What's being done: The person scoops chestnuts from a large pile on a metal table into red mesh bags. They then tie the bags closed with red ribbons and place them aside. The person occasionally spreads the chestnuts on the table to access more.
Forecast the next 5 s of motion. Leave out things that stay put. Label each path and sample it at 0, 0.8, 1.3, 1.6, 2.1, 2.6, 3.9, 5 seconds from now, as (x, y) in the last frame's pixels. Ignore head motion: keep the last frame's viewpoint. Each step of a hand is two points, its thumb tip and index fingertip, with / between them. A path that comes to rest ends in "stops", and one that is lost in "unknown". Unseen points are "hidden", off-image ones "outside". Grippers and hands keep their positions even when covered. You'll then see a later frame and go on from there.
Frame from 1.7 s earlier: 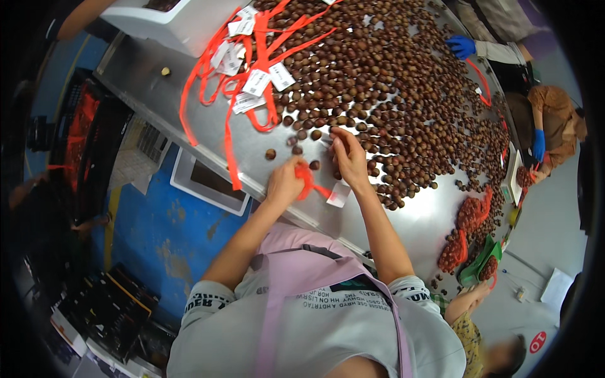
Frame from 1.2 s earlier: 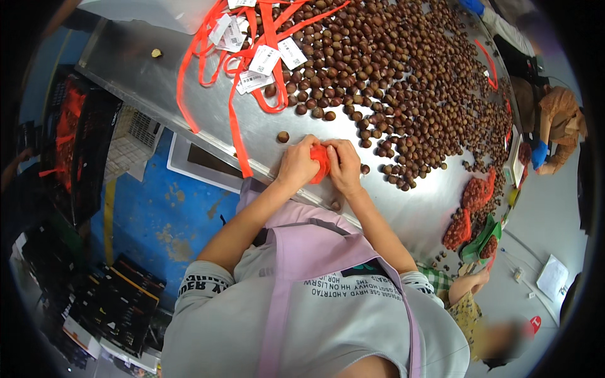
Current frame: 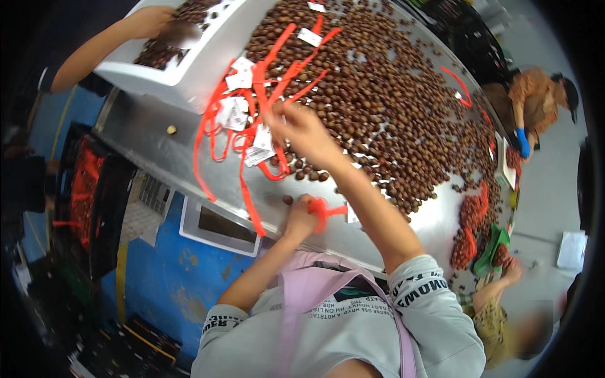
red mesh bag with white tag: (319, 214) (388, 237) (407, 238) (420, 258) (408, 223) (388, 149) (373, 109) (434, 198)
pile of loose chestnuts: (378, 104) (378, 104) (378, 104) (378, 104) (378, 104) (374, 104) (362, 59) (442, 105)
left hand: (315, 208)/(315, 201) (347, 212)/(350, 209) (362, 220)/(364, 220) (381, 240)/(383, 247) (365, 209)/(376, 209) (325, 146)/(329, 144) (345, 76)/(337, 85) (382, 166)/(389, 152)
right hand: (266, 120)/(270, 128) (383, 232)/(381, 231) (397, 230)/(399, 219) (415, 245)/(415, 247) (414, 221)/(411, 217) (399, 138)/(398, 141) (359, 71)/(352, 81) (421, 161)/(413, 157)

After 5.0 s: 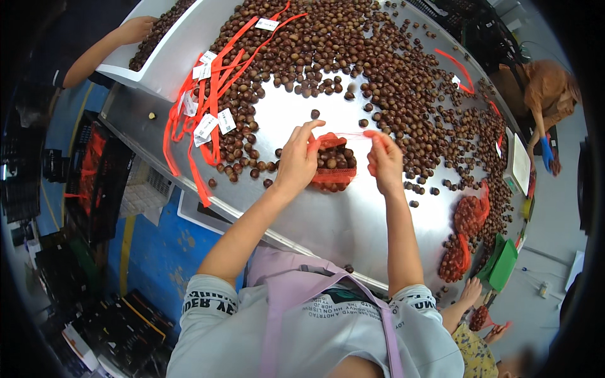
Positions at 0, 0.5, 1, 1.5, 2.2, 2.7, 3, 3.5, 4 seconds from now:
red mesh bag with white tag: (332, 165) (452, 210) (482, 227) (455, 254) stops
red mesh bag with white tag: hidden hidden hidden hidden (237, 92) (327, 184) (334, 192) (330, 191) (325, 184)
left hand: (316, 141)/(323, 126) (421, 186)/(438, 174) (245, 171)/(247, 167) (211, 123)/(199, 119) (262, 138)/(265, 145) (238, 135)/(249, 134) (354, 215)/(359, 203) (330, 194)/(345, 197) (328, 191)/(341, 191)
right hand: (374, 138)/(365, 133) (452, 186)/(441, 192) (487, 242)/(485, 237) (448, 222)/(453, 215) (356, 203)/(361, 188) (383, 175)/(375, 175) (398, 192)/(390, 188) (337, 219)/(339, 203) (331, 227)/(328, 226)

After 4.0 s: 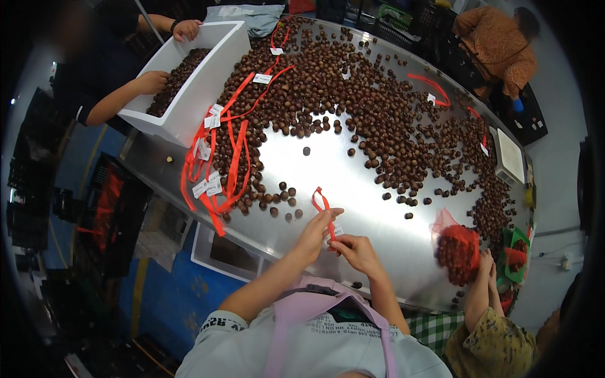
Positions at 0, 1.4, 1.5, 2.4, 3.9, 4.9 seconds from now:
red mesh bag with white tag: (323, 206) (331, 201) (333, 203) (338, 233) (339, 239) (349, 237)
left hand: (327, 211)/(339, 212) (342, 233)/(338, 233) (345, 235)/(341, 234) (326, 218)/(329, 226) (327, 225)/(328, 233) (339, 227)/(337, 234)
right hand: (333, 243)/(331, 244) (343, 232)/(341, 239) (344, 232)/(342, 239) (352, 231)/(355, 237) (365, 226)/(366, 235) (373, 223)/(373, 224)

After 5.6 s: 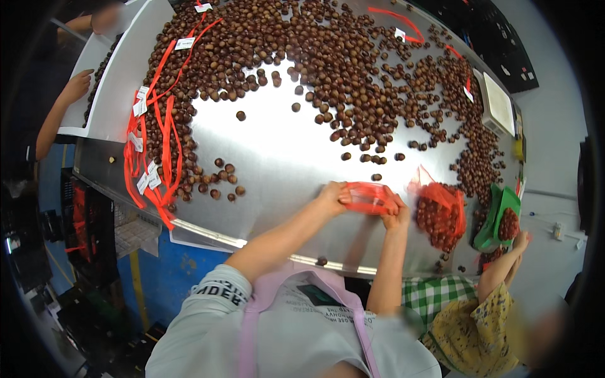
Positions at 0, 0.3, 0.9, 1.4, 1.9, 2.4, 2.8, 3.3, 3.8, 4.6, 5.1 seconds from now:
red mesh bag with white tag: (367, 198) (367, 148) (268, 98) (203, 91) (191, 78) (180, 68) (183, 64) (171, 69) (164, 81) (257, 170) (186, 79)
pile of loose chestnuts: (331, 61) (330, 61) (252, 77) (207, 75) (201, 62) (195, 52) (192, 47) (190, 56) (190, 56) (190, 56) (184, 58)
left hand: (342, 181)/(354, 182) (344, 148)/(347, 143) (260, 115)/(256, 119) (195, 105)/(199, 103) (182, 81)/(186, 88) (183, 51)/(197, 61) (203, 43)/(213, 50) (204, 78)/(206, 66) (210, 102)/(206, 82) (259, 173)/(269, 170) (184, 85)/(186, 85)
right hand: (396, 191)/(387, 183) (399, 137)/(390, 136) (309, 71)/(306, 78) (257, 59)/(250, 68) (246, 46)/(250, 56) (223, 31)/(223, 44) (219, 36)/(216, 49) (214, 56)/(218, 58) (279, 59)/(264, 67) (320, 145)/(303, 144) (235, 48)/(230, 52)

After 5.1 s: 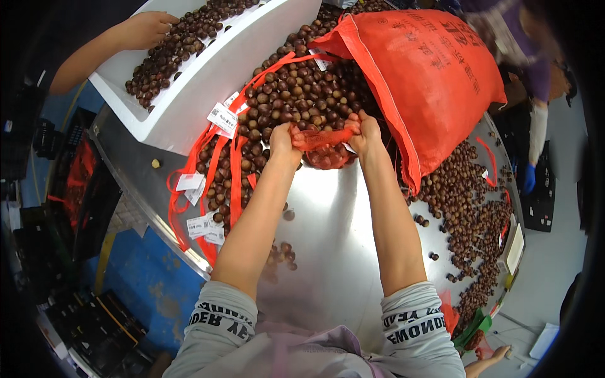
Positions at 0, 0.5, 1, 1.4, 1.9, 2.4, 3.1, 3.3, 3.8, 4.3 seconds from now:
red mesh bag with white tag: (327, 147) (331, 134) (374, 267) (393, 327) (479, 318) (468, 316) stops
bunch of empty red mesh bags: (210, 180) (210, 180) (210, 180) (210, 180) (210, 180) (210, 180) (221, 179) (225, 163) (236, 154) (251, 199)
pile of loose chestnuts: (312, 94) (315, 82) (481, 276) (481, 276) (481, 276) (481, 276) (289, 98) (303, 102) (292, 146) (299, 239)
left hand: (288, 121)/(293, 125) (313, 93)/(317, 87) (358, 209)/(362, 212) (418, 335)/(425, 323) (335, 304)/(336, 299) (270, 236)/(249, 216) (242, 143)/(235, 130) (256, 123)/(253, 108) (279, 124)/(277, 114) (321, 202)/(322, 193)
right hand: (360, 112)/(356, 115) (365, 91)/(349, 90) (429, 238)/(409, 234) (425, 308)/(418, 308) (486, 326)/(493, 320) (426, 287)/(428, 281) (309, 71)/(315, 57) (305, 34)/(312, 30) (278, 92)/(292, 91) (334, 175)/(341, 169)

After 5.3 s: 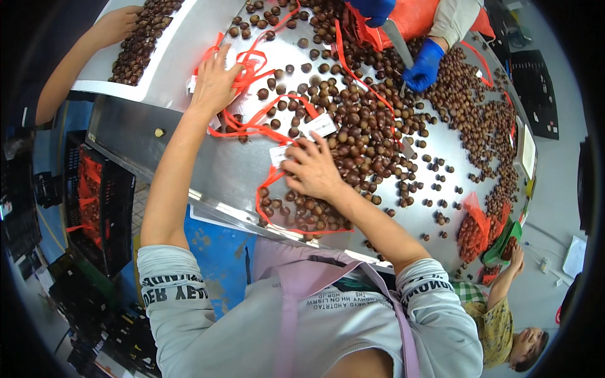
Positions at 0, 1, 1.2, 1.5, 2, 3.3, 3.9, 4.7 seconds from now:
red mesh bag with white tag: (267, 215) (322, 239) (297, 222) (269, 182) (475, 219) (415, 268) (418, 245) (451, 264)
bunch of empty red mesh bags: (232, 85) (241, 94) (238, 87) (225, 82) (228, 77) (217, 91) stops
pile of loose chestnuts: (354, 132) (383, 126) stops
left hand: (231, 81)/(241, 65) (289, 119)/(285, 111) (267, 88)/(259, 85) (224, 70)/(219, 68) (215, 81)/(206, 72) (404, 222)/(401, 211) (408, 221)/(404, 221) (409, 230)/(409, 237)
right hand: (289, 178)/(288, 167) (330, 208)/(337, 195) (307, 217)/(316, 205) (309, 197)/(318, 199) (498, 188)/(494, 174) (404, 228)/(400, 229) (411, 229)/(407, 230) (416, 237)/(402, 247)

